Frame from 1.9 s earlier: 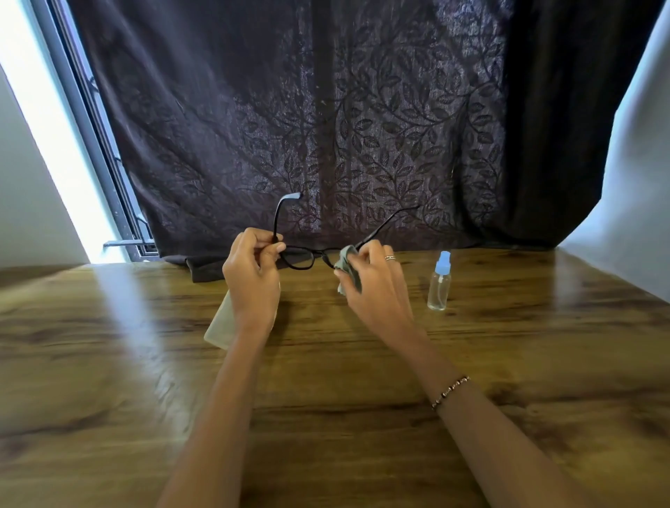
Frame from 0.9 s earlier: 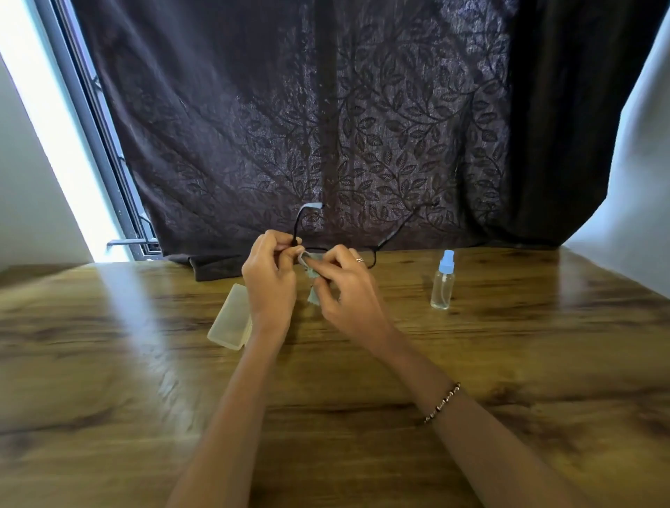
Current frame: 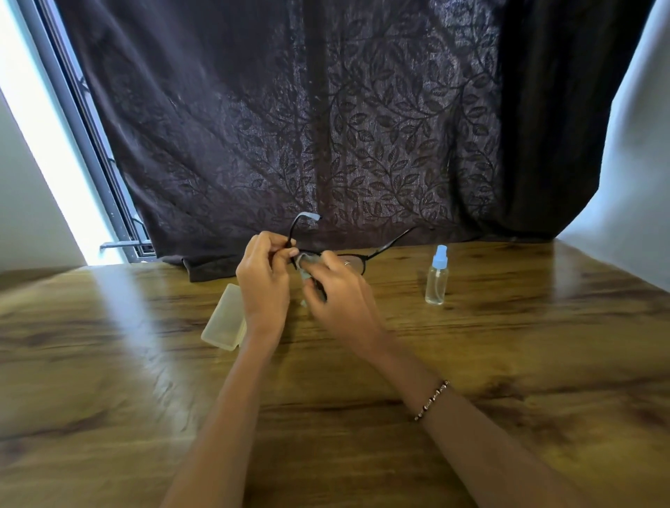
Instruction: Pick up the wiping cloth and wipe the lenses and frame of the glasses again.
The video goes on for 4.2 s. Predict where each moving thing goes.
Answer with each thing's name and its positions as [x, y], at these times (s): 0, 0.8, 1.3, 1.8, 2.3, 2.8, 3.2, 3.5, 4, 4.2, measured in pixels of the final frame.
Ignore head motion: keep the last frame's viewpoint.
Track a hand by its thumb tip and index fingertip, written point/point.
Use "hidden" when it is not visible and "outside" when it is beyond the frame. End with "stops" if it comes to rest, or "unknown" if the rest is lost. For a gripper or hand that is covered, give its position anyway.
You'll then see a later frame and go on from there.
black-framed glasses: [329, 258] [322, 255] [327, 253] [345, 277] [351, 280] [344, 279] [343, 282] [331, 279] [312, 256] [319, 262]
pale green wiping cloth: [308, 267] [350, 261] [342, 263] [332, 264] [340, 250] [325, 265] [329, 263] [390, 210] [365, 254] [360, 262]
left hand: [283, 249]/[288, 246] [271, 245]/[279, 240] [280, 246]/[285, 242] [314, 255]/[307, 235] [314, 259]/[310, 234] [311, 261]/[309, 234] [312, 263]/[318, 252] [293, 259]/[294, 247] [269, 246]/[267, 237] [273, 249]/[275, 238]
right hand: [310, 276]/[304, 266] [353, 262]/[352, 261] [346, 252]/[340, 249] [331, 245]/[322, 238] [339, 234]/[335, 227] [324, 250]/[325, 240] [327, 243]/[327, 232] [397, 193]/[401, 181] [367, 243]/[373, 231] [357, 250]/[361, 241]

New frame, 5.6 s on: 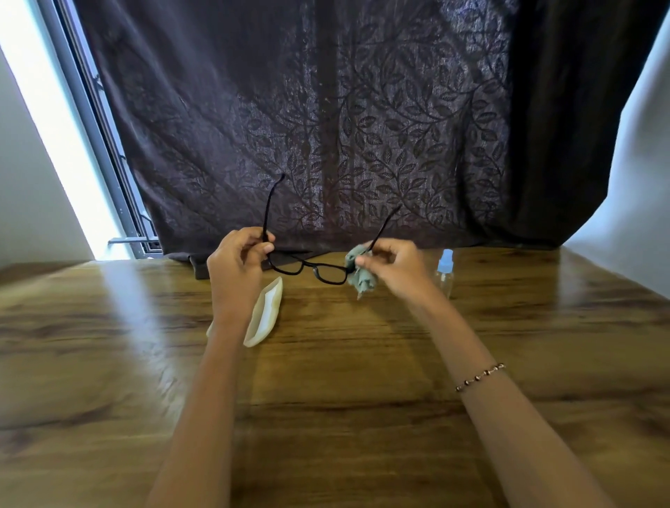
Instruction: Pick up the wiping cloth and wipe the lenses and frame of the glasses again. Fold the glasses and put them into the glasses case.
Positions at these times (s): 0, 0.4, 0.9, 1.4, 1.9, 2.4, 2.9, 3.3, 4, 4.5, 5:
black-framed glasses: [310, 265] [310, 270] [305, 274] [300, 260] [309, 263] [323, 263] [330, 273] [332, 279] [321, 278] [321, 271] [302, 275]
pale green wiping cloth: [361, 268] [368, 235] [378, 225] [371, 296] [373, 313] stops
left hand: [264, 243]/[270, 235] [265, 247]/[273, 241] [260, 252]/[269, 245] [255, 249]/[257, 240] [267, 249]/[268, 241] [280, 251]/[282, 239] [285, 254]/[289, 241] [294, 260]/[302, 253] [291, 266]/[298, 260] [310, 266]/[310, 263] [295, 263]/[303, 274]
right hand: [355, 258]/[355, 247] [374, 223]/[376, 212] [385, 211]/[391, 199] [374, 285]/[373, 272] [378, 280]/[378, 265] [370, 245]/[374, 236] [358, 266]/[348, 257] [356, 266]/[349, 262] [345, 274]/[343, 264] [342, 276]/[334, 265] [310, 292]/[305, 276]

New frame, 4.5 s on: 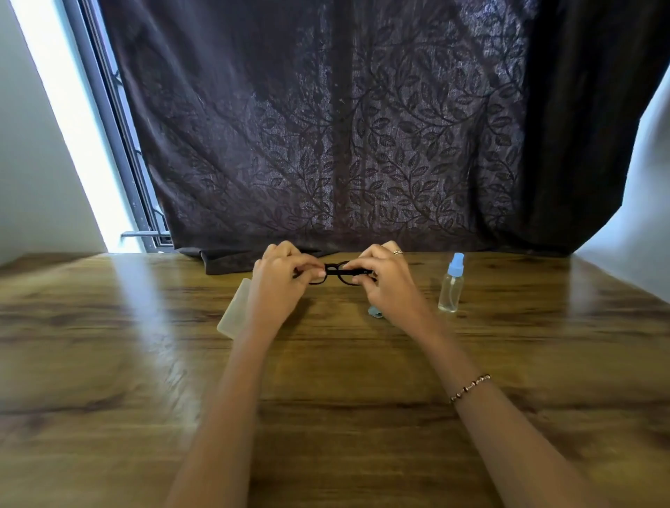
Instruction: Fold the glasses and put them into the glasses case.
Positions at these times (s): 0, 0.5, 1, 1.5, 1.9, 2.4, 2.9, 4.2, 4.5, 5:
black-framed glasses: [332, 270] [312, 273] [307, 309] [306, 300] [312, 296] [318, 300] [318, 325] [307, 323] [306, 324] [303, 317]
translucent pale yellow glasses case: [237, 311] [237, 311] [237, 311] [237, 311] [256, 312] [280, 314] [304, 326] [300, 321] stops
left hand: [321, 265]/[320, 262] [306, 261]/[313, 273] [309, 289]/[311, 310] [256, 266]/[255, 278] [236, 318]/[219, 314] [269, 282]/[265, 281] [298, 292]/[299, 284] [285, 289]/[289, 283] [286, 289]/[289, 285] [280, 296]/[280, 287]
right hand: [352, 276]/[344, 264] [320, 291]/[315, 274] [316, 289]/[308, 282] [321, 288]/[314, 282] [328, 284]/[323, 279] [333, 286]/[325, 282] [335, 308]/[322, 312] [330, 300]/[324, 300] [329, 310]/[324, 310] [367, 283]/[363, 281]

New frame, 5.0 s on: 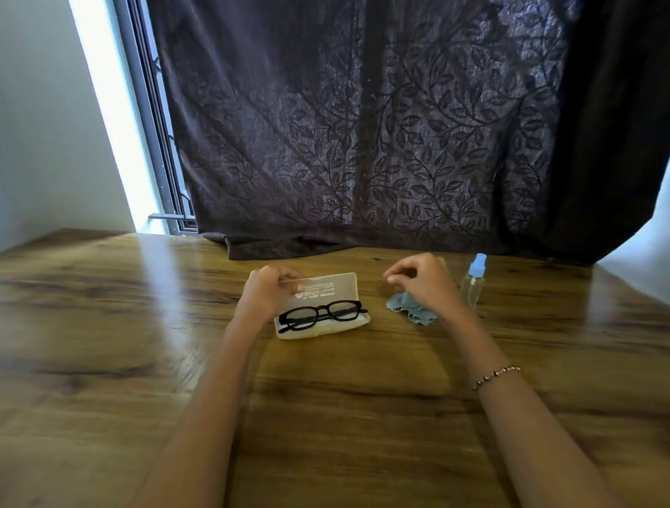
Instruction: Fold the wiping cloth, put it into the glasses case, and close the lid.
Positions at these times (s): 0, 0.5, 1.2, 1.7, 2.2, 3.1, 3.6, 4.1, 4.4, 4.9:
pale green wiping cloth: [411, 308] [412, 305] [395, 275] [428, 253] [405, 255] [426, 240] [416, 282] [418, 269] [419, 265] [424, 266]
left hand: [302, 284]/[302, 275] [306, 274]/[301, 272] [356, 265]/[353, 249] [384, 259]/[390, 240] [356, 225]/[361, 228] [358, 220]/[365, 216] [376, 248]/[377, 241] [376, 248]/[379, 244] [380, 246]/[378, 253] [384, 244]/[384, 216]
right hand: [388, 277]/[384, 275] [409, 290]/[416, 294] [403, 267]/[389, 247] [414, 224]/[403, 226] [395, 252]/[402, 235] [422, 218]/[426, 227] [376, 250]/[379, 252] [386, 241]/[385, 239] [400, 232]/[398, 231] [402, 233]/[396, 228]

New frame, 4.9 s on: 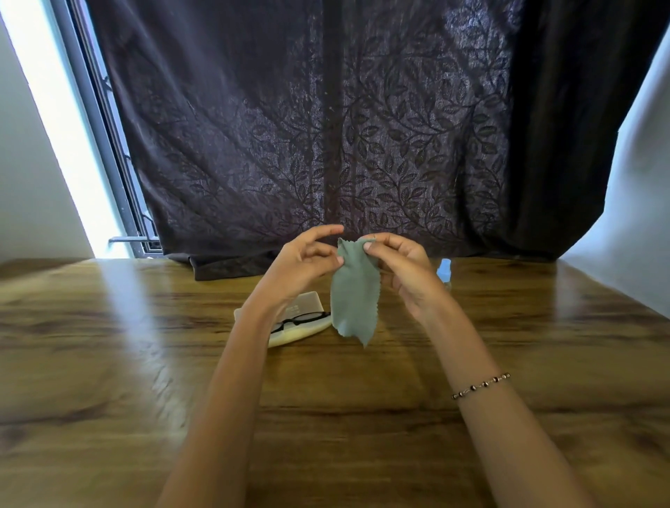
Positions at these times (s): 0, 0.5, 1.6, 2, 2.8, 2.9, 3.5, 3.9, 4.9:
pale green wiping cloth: [355, 290] [351, 288] [350, 285] [347, 285] [342, 283] [340, 281] [339, 277] [340, 275] [329, 272]
left hand: [346, 257]/[345, 228] [332, 250]/[329, 227] [332, 264]/[338, 246] [323, 249]/[335, 249] [319, 248]/[334, 251] [322, 243]/[332, 248] [317, 247]/[332, 247] [327, 258]/[328, 247] [311, 251]/[322, 252]
right hand: [363, 245]/[357, 241] [360, 248]/[358, 240] [358, 252]/[355, 246] [362, 253]/[351, 249] [360, 250]/[347, 251] [351, 254]/[347, 248] [355, 249]/[346, 249] [351, 257]/[350, 249] [341, 261]/[342, 249]

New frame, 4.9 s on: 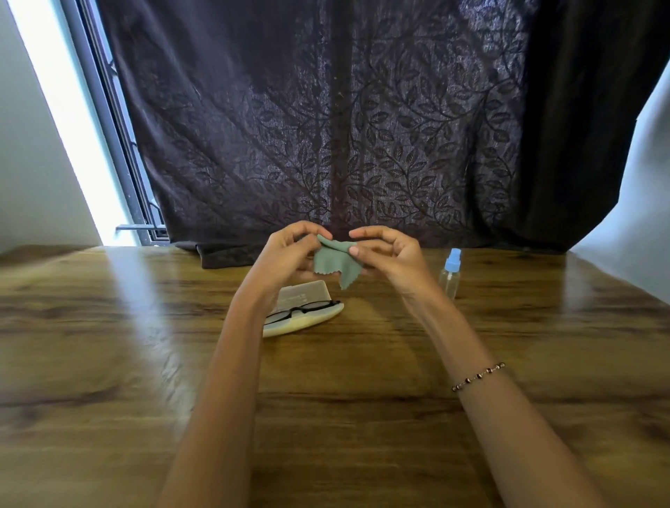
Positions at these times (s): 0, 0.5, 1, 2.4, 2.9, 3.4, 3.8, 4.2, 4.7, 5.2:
pale green wiping cloth: [338, 260] [336, 257] [339, 258] [304, 322] [306, 324] [302, 320] [304, 318] [304, 318] hidden hidden
left hand: [320, 238]/[331, 240] [326, 250]/[330, 240] [321, 247]/[333, 243] [292, 330]/[290, 322] [292, 338]/[288, 326] [290, 317]/[270, 286] [253, 288]/[273, 282] [252, 297]/[275, 286] [254, 300]/[270, 294] [280, 326]/[286, 290]
right hand: [351, 249]/[351, 237] [348, 255]/[347, 245] [349, 259]/[348, 245] [313, 317]/[312, 309] [316, 323]/[318, 321] [312, 315]/[317, 312] [310, 305]/[323, 289] [310, 347]/[317, 266] [310, 311]/[313, 282] [316, 311]/[315, 283]

